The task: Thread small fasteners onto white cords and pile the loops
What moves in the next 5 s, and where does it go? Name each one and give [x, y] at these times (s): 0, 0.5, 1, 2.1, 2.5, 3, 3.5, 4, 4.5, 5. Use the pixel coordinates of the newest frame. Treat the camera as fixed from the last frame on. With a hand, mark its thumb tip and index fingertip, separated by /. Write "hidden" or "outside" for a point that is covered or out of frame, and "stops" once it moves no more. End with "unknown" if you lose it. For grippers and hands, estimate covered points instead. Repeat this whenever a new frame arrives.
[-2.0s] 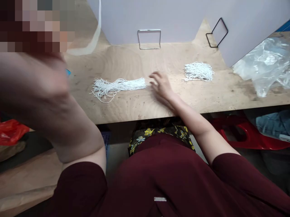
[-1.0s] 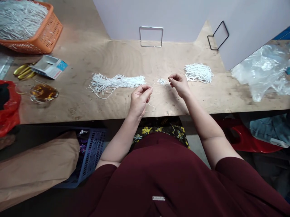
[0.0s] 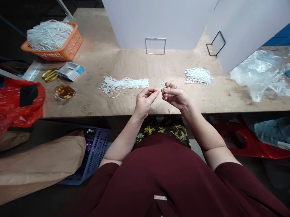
white cord: [155, 104] [155, 105] [157, 97] [153, 100] [157, 106] [156, 107] [159, 105] [157, 104] [157, 100] [167, 88]
small white fastener: [161, 90] [162, 91] [161, 91] hidden hidden hidden hidden [162, 90] [159, 89] [183, 81]
left hand: [160, 91]/[157, 92] [161, 93]/[159, 93] [162, 89]/[160, 91] [153, 81]/[150, 84] [152, 87]/[149, 90] [154, 92]/[152, 91] [160, 89]/[159, 91] [160, 88]/[157, 91] [160, 88]/[158, 92] [155, 93]/[153, 95]
right hand: [162, 89]/[167, 86] [163, 92]/[167, 88] [161, 90]/[166, 87] [184, 92]/[185, 92] [189, 121]/[187, 120] [178, 126]/[177, 128] [170, 93]/[171, 94] [163, 89]/[168, 88] [160, 90]/[163, 89] [190, 74]/[190, 78]

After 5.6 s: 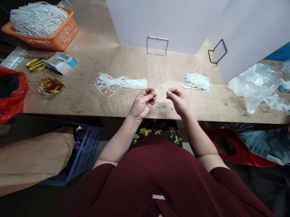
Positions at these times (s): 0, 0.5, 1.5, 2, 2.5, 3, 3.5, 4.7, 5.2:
white cord: [161, 104] [160, 102] [165, 89] [168, 100] [160, 98] [165, 115] [159, 100] [165, 106] [193, 81]
small white fastener: [172, 91] [160, 94] hidden hidden hidden [159, 98] [159, 99] hidden hidden
left hand: [155, 92]/[153, 92] [160, 96]/[159, 98] [157, 101]/[156, 98] [170, 98]/[166, 100] [159, 101]/[157, 102] [159, 100]/[159, 99] [159, 100]/[157, 102] [164, 107]/[165, 107] [154, 104]/[155, 104]
right hand: [167, 92]/[170, 93] [160, 95]/[162, 95] [178, 78]/[175, 80] [168, 102]/[168, 101] [159, 104]/[161, 101] [160, 99]/[162, 99] [159, 101]/[162, 100] [166, 106]/[166, 107] [193, 79]/[191, 77]

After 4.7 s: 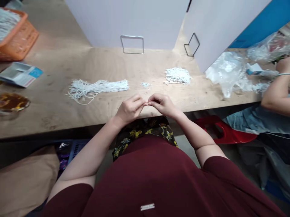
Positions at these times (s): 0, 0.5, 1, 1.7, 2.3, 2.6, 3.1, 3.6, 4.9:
white cord: [147, 104] [173, 76] hidden hidden hidden hidden hidden hidden hidden
white cord: hidden hidden hidden [115, 82] [83, 63] [94, 81] [115, 111] [116, 110] [147, 102]
small white fastener: hidden hidden hidden hidden hidden hidden [148, 94] [144, 95] [158, 88]
left hand: [146, 105]/[148, 105] [139, 105]/[140, 104] [120, 90]/[122, 90] [114, 83]/[116, 83] [70, 41]/[72, 42] unknown
right hand: [148, 104]/[149, 105] [173, 74]/[171, 72] [149, 95]/[149, 93] [151, 99]/[149, 96] [141, 113]/[140, 112] [144, 120]/[141, 121] [150, 92]/[152, 91] [144, 92]/[147, 92] [158, 87]/[161, 88]

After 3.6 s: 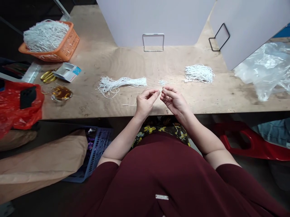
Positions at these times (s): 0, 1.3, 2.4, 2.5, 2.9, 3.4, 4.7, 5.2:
white cord: [135, 105] [163, 99] [159, 102] [162, 94] [163, 90] [163, 97] [171, 112] [156, 97]
small white fastener: [161, 92] [177, 85] [160, 93] hidden hidden hidden [157, 90] [156, 95]
left hand: [160, 92]/[160, 92] [148, 83]/[146, 88] [161, 94]/[159, 97] [161, 97]/[159, 96] [156, 100]/[156, 100] [166, 95]/[164, 97] [153, 95]/[157, 91] [157, 97]/[154, 98]
right hand: [162, 89]/[165, 89] [176, 84]/[179, 85] [160, 92]/[163, 93] [165, 86]/[167, 89] [172, 76]/[172, 80] [165, 100]/[166, 99] [156, 92]/[160, 92] [154, 98]/[159, 96]

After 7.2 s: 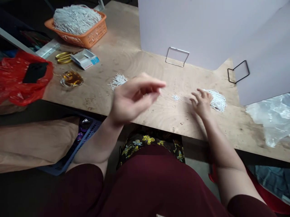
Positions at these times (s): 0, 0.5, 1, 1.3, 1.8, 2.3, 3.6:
white cord: hidden hidden hidden hidden [159, 120] [159, 119] [175, 110]
small white fastener: hidden hidden hidden hidden hidden [183, 96] [179, 106]
left hand: [159, 93]/[164, 90] [154, 87]/[154, 88] unknown
right hand: [191, 99]/[191, 95] [166, 101]/[164, 97] [140, 101]/[144, 88] [170, 89]/[168, 85] [183, 93]/[181, 94] [185, 98]/[184, 96] [188, 99]/[185, 102]

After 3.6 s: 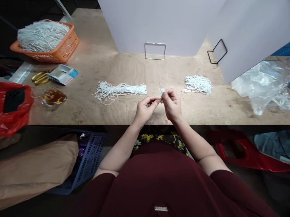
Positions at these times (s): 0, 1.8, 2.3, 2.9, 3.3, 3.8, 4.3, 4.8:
white cord: [159, 104] [161, 101] [163, 103] [165, 100] [168, 106] [158, 106] [165, 120] [158, 106]
small white fastener: [161, 99] [162, 97] [163, 100] [166, 103] [168, 105] [158, 105] stops
left hand: [160, 102]/[158, 103] [162, 98]/[164, 99] [164, 100]/[162, 105] [155, 108]/[155, 108] [171, 105]/[169, 107] [159, 109]/[157, 111] [154, 107]/[155, 105] [158, 107]/[154, 107]
right hand: [166, 90]/[166, 94] [161, 99]/[162, 99] [163, 104]/[164, 101] [179, 88]/[176, 90] [169, 108]/[170, 107] [157, 111]/[159, 109] [157, 106]/[159, 107] [156, 106]/[159, 107]

